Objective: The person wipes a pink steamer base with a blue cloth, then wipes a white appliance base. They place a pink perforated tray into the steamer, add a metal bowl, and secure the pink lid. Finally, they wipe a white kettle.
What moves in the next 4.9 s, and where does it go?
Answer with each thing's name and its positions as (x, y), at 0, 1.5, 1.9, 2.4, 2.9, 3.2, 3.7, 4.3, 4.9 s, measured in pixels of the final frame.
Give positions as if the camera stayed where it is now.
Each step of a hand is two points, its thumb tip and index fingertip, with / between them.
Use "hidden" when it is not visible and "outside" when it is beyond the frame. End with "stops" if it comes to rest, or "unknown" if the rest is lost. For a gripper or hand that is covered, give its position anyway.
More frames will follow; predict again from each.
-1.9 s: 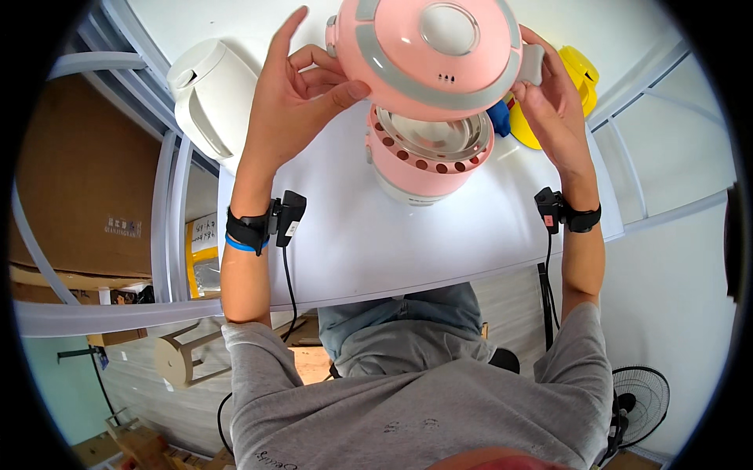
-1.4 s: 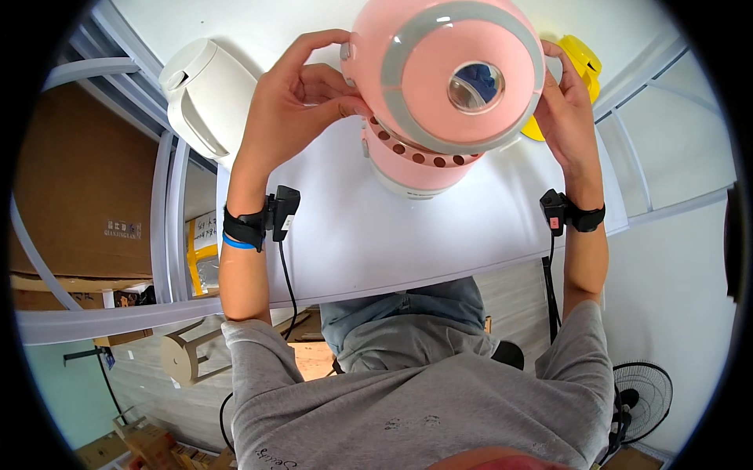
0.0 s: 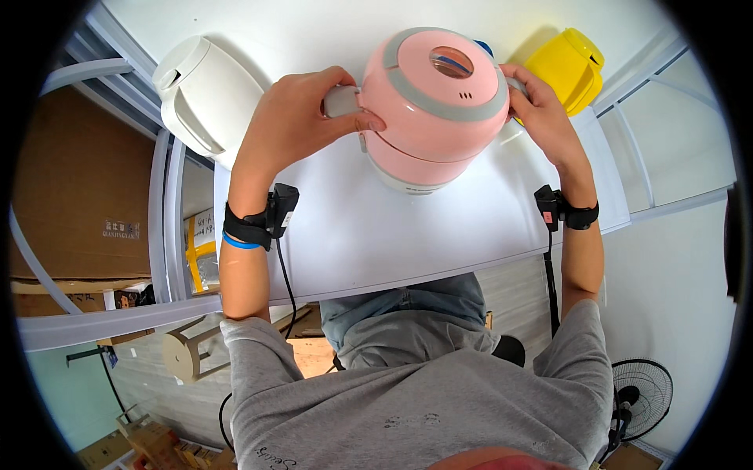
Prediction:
pink domed steamer lid with grey handle: (434, 92) (429, 99) (421, 101) (425, 101) (430, 100) (428, 100) (406, 108) (408, 106) (413, 104)
left hand: (375, 126)/(350, 89) (355, 133)/(355, 111) (355, 132)/(352, 114) (363, 138)/(370, 59) (354, 134)/(370, 62) (352, 135)/(369, 64) (322, 131)/(346, 65) (324, 129)/(348, 66) (302, 131)/(340, 83)
right hand: (502, 84)/(485, 73) (504, 128)/(477, 89) (497, 128)/(470, 86) (495, 124)/(464, 46) (493, 128)/(455, 50) (492, 128)/(456, 51) (486, 134)/(437, 54) (482, 142)/(442, 51) (496, 138)/(450, 56)

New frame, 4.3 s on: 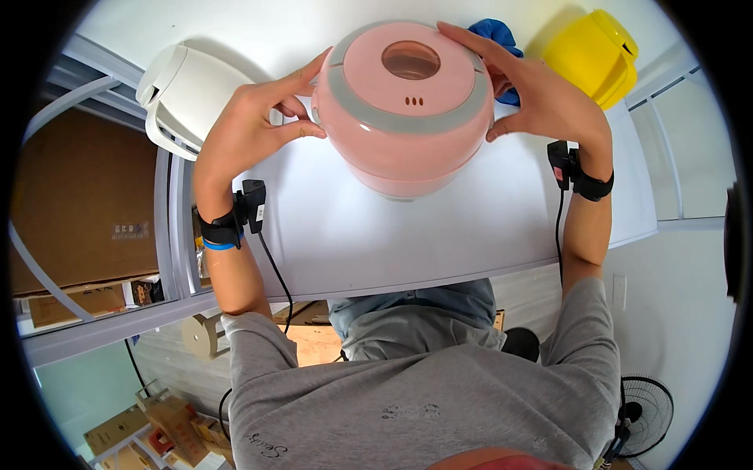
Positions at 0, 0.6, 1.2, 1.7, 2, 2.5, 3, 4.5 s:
left hand: (314, 126)/(333, 57) (289, 130)/(325, 77) (288, 139)/(326, 90) (307, 134)/(329, 84) (320, 130)/(333, 81) (329, 125)/(334, 74) (324, 129)/(347, 42) (321, 123)/(346, 44)
right hand: (494, 136)/(442, 32) (510, 133)/(453, 38) (522, 120)/(471, 41) (516, 131)/(472, 43) (515, 135)/(470, 42) (515, 138)/(471, 42) (515, 140)/(470, 43) (503, 123)/(457, 30)

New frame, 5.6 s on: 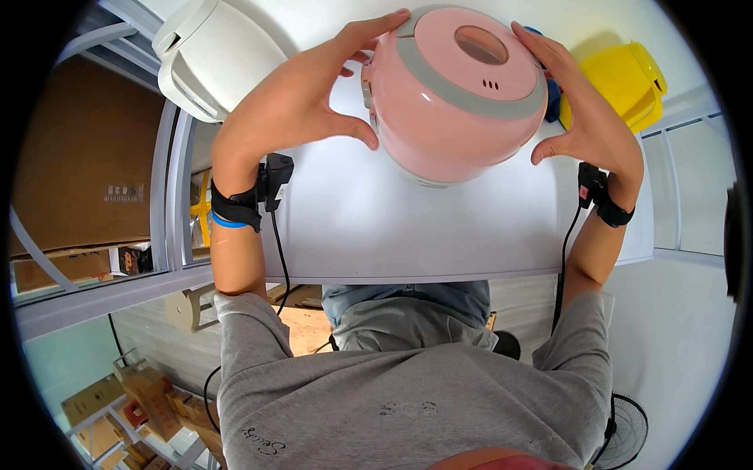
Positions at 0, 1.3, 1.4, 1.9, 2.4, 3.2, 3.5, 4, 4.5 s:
pink domed steamer lid with grey handle: (459, 86) (475, 86) (475, 89) stops
left hand: (382, 144)/(397, 18) (435, 151)/(422, 16) (438, 150)/(428, 18) (445, 150)/(434, 20) (445, 146)/(434, 20) (445, 149)/(439, 23) (442, 147)/(436, 23) (447, 150)/(434, 26) (444, 143)/(434, 27)
right hand: (529, 166)/(514, 35) (520, 146)/(497, 44) (514, 150)/(495, 41) (518, 141)/(484, 32) (501, 137)/(481, 30) (525, 110)/(502, 44) (513, 114)/(507, 43) (513, 139)/(497, 46) (506, 159)/(497, 46)

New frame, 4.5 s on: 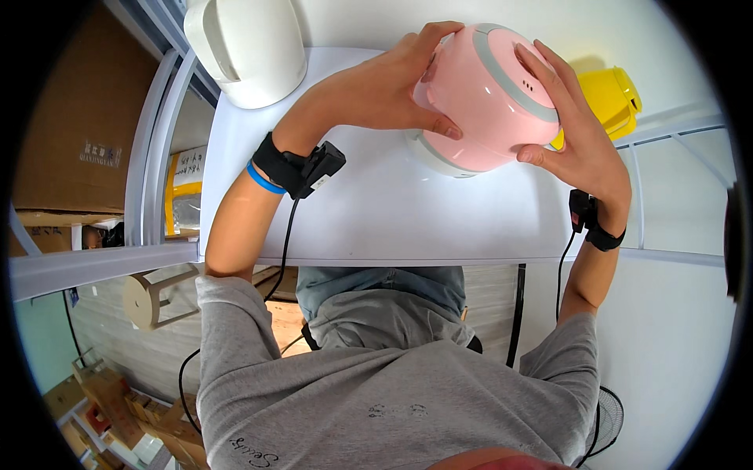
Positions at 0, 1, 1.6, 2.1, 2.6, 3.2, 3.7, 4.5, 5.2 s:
left hand: (453, 133)/(461, 31) (449, 131)/(458, 38) (447, 132)/(449, 40) (445, 130)/(451, 43) (410, 94)/(430, 46) (428, 110)/(439, 32) (428, 126)/(433, 39) (424, 115)/(438, 37) (421, 123)/(439, 45)
right hand: (511, 151)/(518, 57) (516, 161)/(521, 59) (519, 176)/(532, 53) (521, 166)/(543, 54) (522, 164)/(545, 54) (508, 148)/(547, 57) (523, 153)/(553, 64) (515, 159)/(546, 71) (514, 154)/(544, 73)

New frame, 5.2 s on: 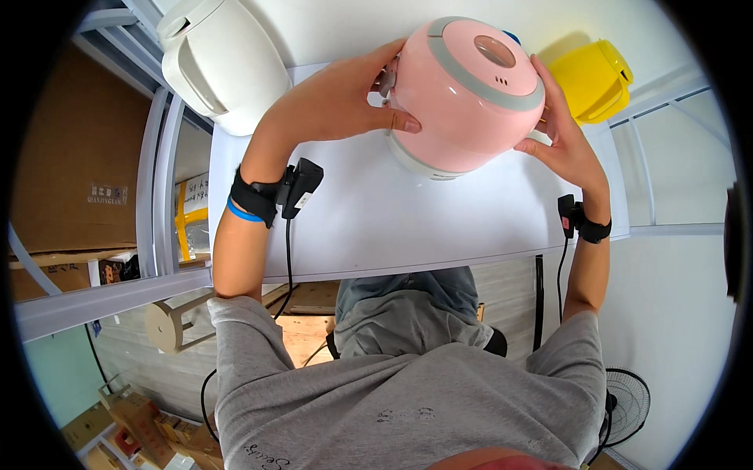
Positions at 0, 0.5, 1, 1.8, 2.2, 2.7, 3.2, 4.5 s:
pink domed steamer lid with grey handle: (468, 88) (467, 92) (463, 88) (415, 64) (416, 64) (419, 60) stops
left hand: (412, 129)/(418, 47) (409, 136)/(405, 61) (399, 135)/(406, 37) (368, 135)/(370, 14) (364, 140)/(363, 13) (373, 132)/(353, 11) (377, 134)/(359, 7) (372, 135)/(358, 7)
right hand: (509, 146)/(528, 59) (517, 165)/(528, 58) (506, 146)/(520, 60) (496, 115)/(468, 38) (500, 108)/(472, 40) (497, 106)/(476, 34) (487, 112)/(480, 28) (476, 109)/(462, 16)

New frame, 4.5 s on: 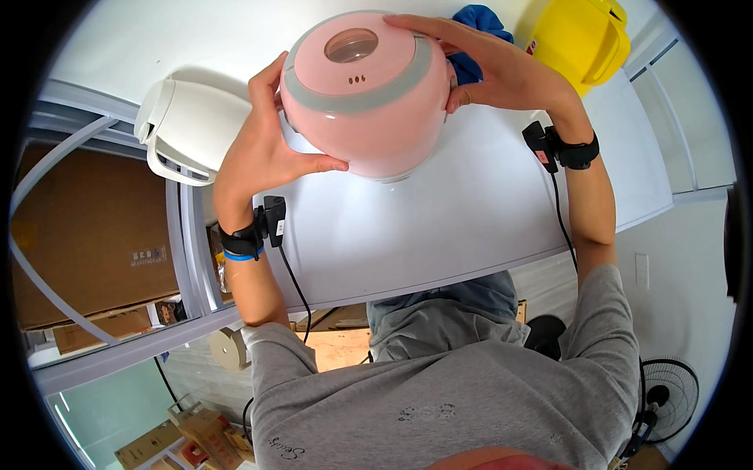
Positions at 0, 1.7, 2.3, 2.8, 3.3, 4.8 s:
left hand: (346, 170)/(286, 53) (297, 125)/(289, 64) (301, 121)/(290, 63) (310, 143)/(292, 64) (317, 148)/(291, 63) (347, 165)/(291, 55)
right hand: (439, 116)/(386, 19) (454, 83)/(394, 18) (455, 82)/(395, 16) (458, 103)/(397, 24) (464, 98)/(398, 27) (447, 124)/(403, 16)

